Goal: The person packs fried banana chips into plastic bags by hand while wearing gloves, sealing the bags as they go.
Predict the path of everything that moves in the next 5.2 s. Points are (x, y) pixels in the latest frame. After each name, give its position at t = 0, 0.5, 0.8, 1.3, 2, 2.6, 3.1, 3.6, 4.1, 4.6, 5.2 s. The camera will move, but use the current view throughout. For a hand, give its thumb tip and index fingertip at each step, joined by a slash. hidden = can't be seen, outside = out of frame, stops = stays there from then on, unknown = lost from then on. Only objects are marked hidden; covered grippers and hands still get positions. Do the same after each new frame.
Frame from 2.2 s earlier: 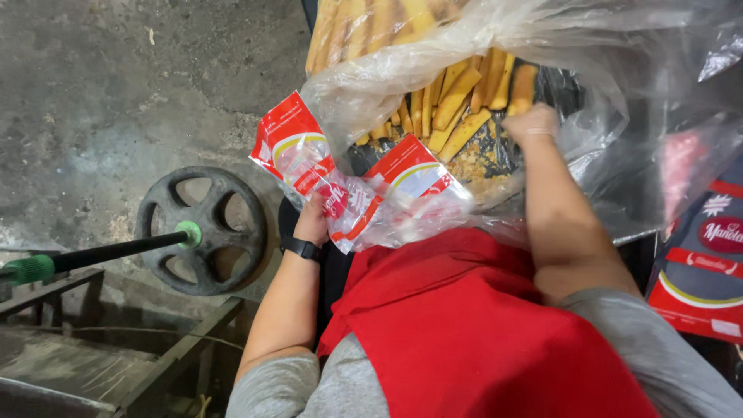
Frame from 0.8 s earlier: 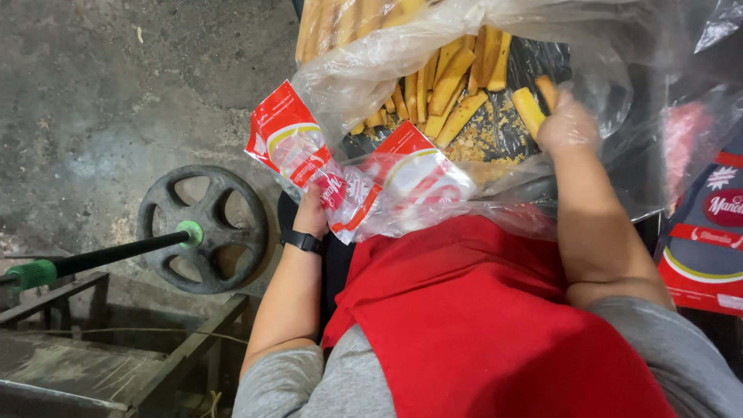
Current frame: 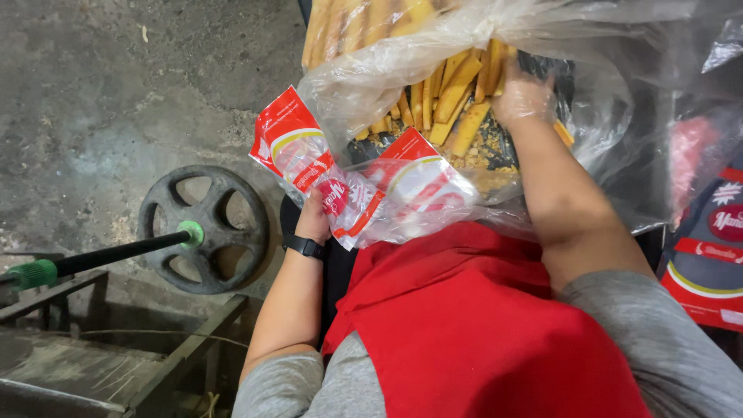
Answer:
red and clear printed pouch: (315, 172) (312, 170) (312, 168) (312, 166) (314, 165) (312, 162) (311, 166) (335, 128) (400, 110) (363, 115) (399, 111)
bunch of yellow banana chip sticks: (562, 132) (562, 132) (541, 118) (541, 117) (535, 128) (533, 128) (528, 149) (521, 179) (578, 225) outside outside
left hand: (310, 192)/(333, 166) (307, 191)/(332, 163) (308, 190)/(329, 163) (307, 189)/(331, 163) (308, 182)/(338, 167) (306, 180)/(333, 165) (307, 185)/(333, 171) (308, 120)/(354, 91) (421, 108)/(443, 144) (393, 132)/(385, 102) (478, 177)/(477, 146)
right hand: (494, 101)/(509, 56) (576, 80)/(592, 65) (534, 98)/(556, 88) (543, 131)/(582, 90) (530, 138)/(552, 105) (529, 120)/(546, 92) (512, 116)/(507, 90) (533, 103)/(560, 60) (575, 58)/(588, 26) (537, 172)/(533, 123) (475, 213)/(492, 161)

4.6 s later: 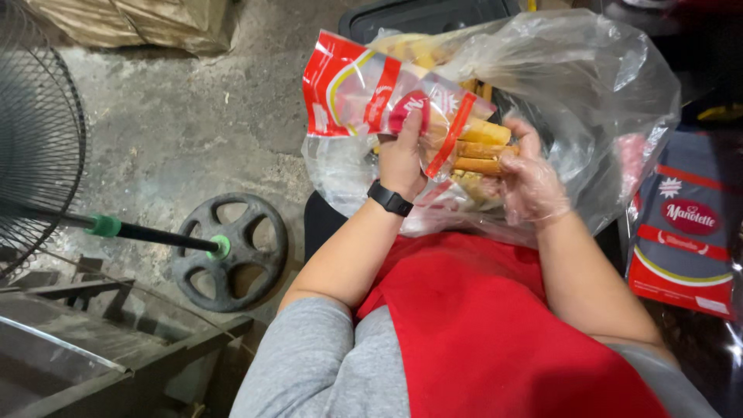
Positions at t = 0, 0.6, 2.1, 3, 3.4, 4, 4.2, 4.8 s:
red and clear printed pouch: (395, 104) (418, 100) (399, 151) (359, 173) (365, 169) stops
bunch of yellow banana chip sticks: (474, 146) (452, 128) (377, 138) (348, 162) (355, 156) stops
bunch of yellow banana chip sticks: hidden hidden hidden (505, 132) (520, 146) (523, 140) (539, 138) (511, 149)
left hand: (413, 115)/(409, 101) (469, 156)/(470, 141) (383, 147)/(391, 138) (348, 171)/(355, 160) (354, 166)/(360, 153) stops
right hand: (510, 153)/(507, 125) (465, 173)/(476, 132) (401, 183)/(394, 161) (511, 139)/(521, 130) (525, 174)/(531, 160) (521, 167)/(537, 156) (536, 154)/(551, 149) (531, 166)/(530, 158)

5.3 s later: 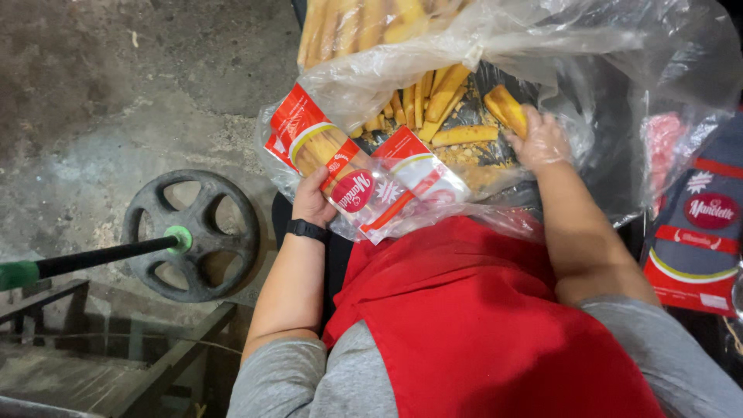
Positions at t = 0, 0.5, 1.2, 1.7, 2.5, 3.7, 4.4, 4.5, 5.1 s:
red and clear printed pouch: (341, 168) (329, 133) (416, 156) (454, 166) (438, 246) (424, 232) (433, 231) (439, 234) (437, 244)
bunch of yellow banana chip sticks: (324, 154) (295, 127) (365, 154) (410, 172) hidden hidden hidden hidden hidden
bunch of yellow banana chip sticks: (506, 111) (502, 120) (548, 177) (439, 145) hidden hidden hidden hidden hidden
left hand: (326, 169)/(330, 147) (301, 140)/(309, 123) (382, 187)/(377, 132) (433, 204)/(432, 169) (423, 265)/(430, 224) (416, 266)/(415, 227) (429, 241)/(420, 227) (431, 242)/(421, 229) (436, 243)/(439, 234)
right hand: (508, 138)/(526, 108) (505, 150)/(521, 121) (580, 201)/(556, 161) (567, 222)/(538, 168) (489, 270)/(475, 234) (473, 237)/(462, 226) (462, 239)/(458, 230) (461, 242)/(457, 232) (457, 247)/(451, 232)

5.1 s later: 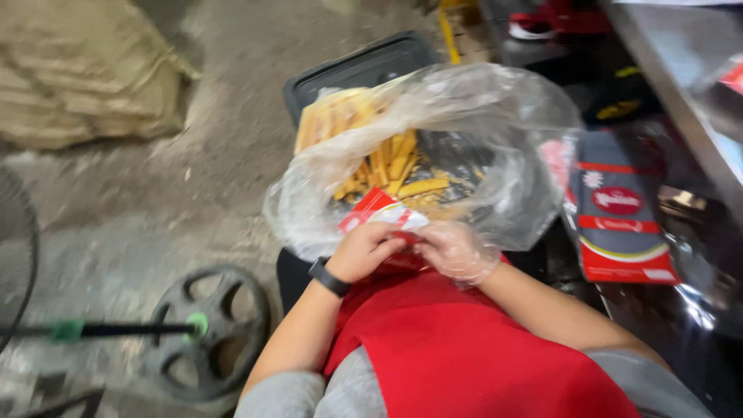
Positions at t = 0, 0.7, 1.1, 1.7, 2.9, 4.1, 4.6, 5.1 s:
red and clear printed pouch: (403, 247) (402, 240) (375, 237) hidden hidden hidden hidden hidden
red and clear printed pouch: (620, 218) (620, 218) (620, 218) (620, 218) (602, 247) (389, 208) (437, 189) (415, 225)
left hand: (401, 244)/(404, 240) (392, 227)/(394, 227) (348, 202)/(354, 203) (341, 207)/(336, 186) (368, 212)/(363, 192) (361, 196)/(359, 175) (412, 239)/(415, 227) (420, 235)/(420, 233)
right hand: (419, 248)/(413, 236) (406, 238)/(411, 240) (410, 237)/(408, 243) outside (592, 224)/(602, 225) (414, 217)/(402, 202) (444, 186)/(434, 186) (408, 221)/(400, 221)

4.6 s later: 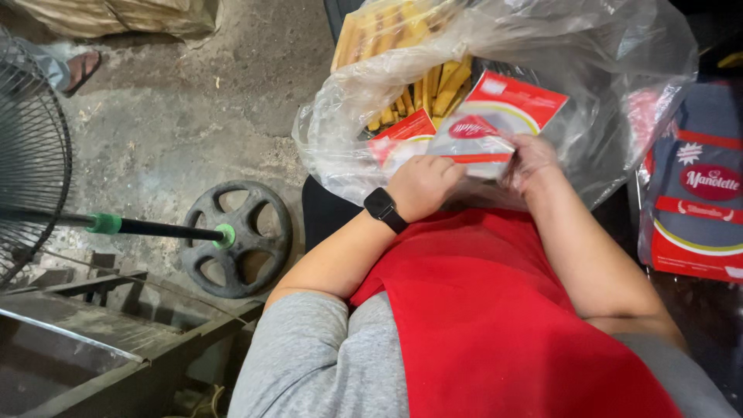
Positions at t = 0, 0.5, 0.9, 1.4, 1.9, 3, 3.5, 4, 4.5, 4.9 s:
red and clear printed pouch: (493, 128) (461, 165) (454, 157) (467, 116) (490, 144) (481, 145) (476, 142) (474, 138) (356, 107) (332, 136)
left hand: (454, 182)/(461, 168) (463, 178)/(462, 176) (462, 166)/(459, 173) (453, 158)/(457, 162) (441, 150)/(425, 127) (408, 144)/(403, 145) (399, 136)/(390, 143) (384, 131)/(387, 136) (376, 149)/(363, 114) (359, 161)/(358, 147)
right hand: (500, 126)/(487, 125) (453, 160)/(444, 160) (458, 170)/(459, 174) (455, 179)/(470, 146) (490, 189)/(479, 170) (556, 152)/(541, 152) (557, 131)/(534, 126) (564, 125)/(536, 126) (434, 132)/(417, 122) (435, 209)/(424, 203)

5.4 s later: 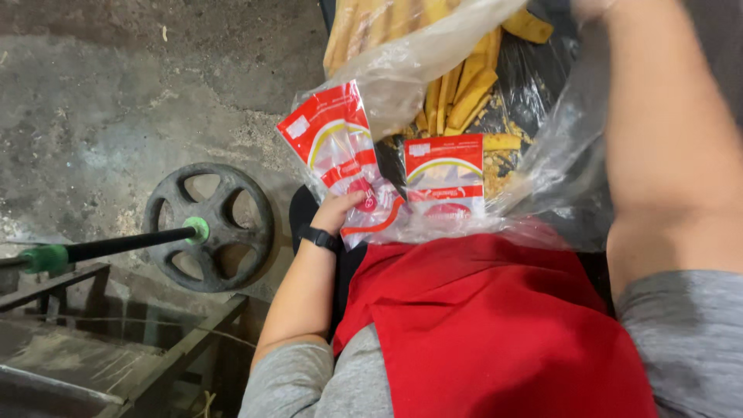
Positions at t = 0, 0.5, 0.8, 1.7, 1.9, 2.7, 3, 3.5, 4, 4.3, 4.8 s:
red and clear printed pouch: (346, 166) (346, 171) (348, 173) (341, 163) (337, 155) (364, 144) (367, 154) (371, 153) (317, 161) (323, 155) (322, 154)
red and clear printed pouch: (445, 181) (445, 181) (445, 181) (445, 181) (453, 177) (447, 189) (439, 211) (443, 186) stops
pair of yellow banana chip sticks: hidden hidden hidden hidden hidden hidden (522, 138) (523, 133) (564, 128) (550, 137) (556, 133)
large clear plastic bag of chips: (493, 99) (513, 98) stops
left hand: (362, 193)/(363, 172) (365, 197)/(365, 177) (364, 201)/(364, 180) (365, 191)/(363, 170) (357, 183)/(357, 165) (386, 167)/(387, 151) (388, 186)/(389, 167) (395, 185)/(393, 164) (327, 174)/(337, 163) (324, 164)/(337, 151) (324, 164)/(339, 147)
right hand: (543, 56)/(561, 51) (500, 26)/(505, 13) (477, 5)/outside (515, 101)/(528, 70) (461, 157)/(469, 140) (482, 143)/(473, 115) (455, 216)/(442, 188) (540, 138)/(542, 126) (546, 156)/(560, 142) (563, 143)/(572, 141) (568, 149)/(586, 117)

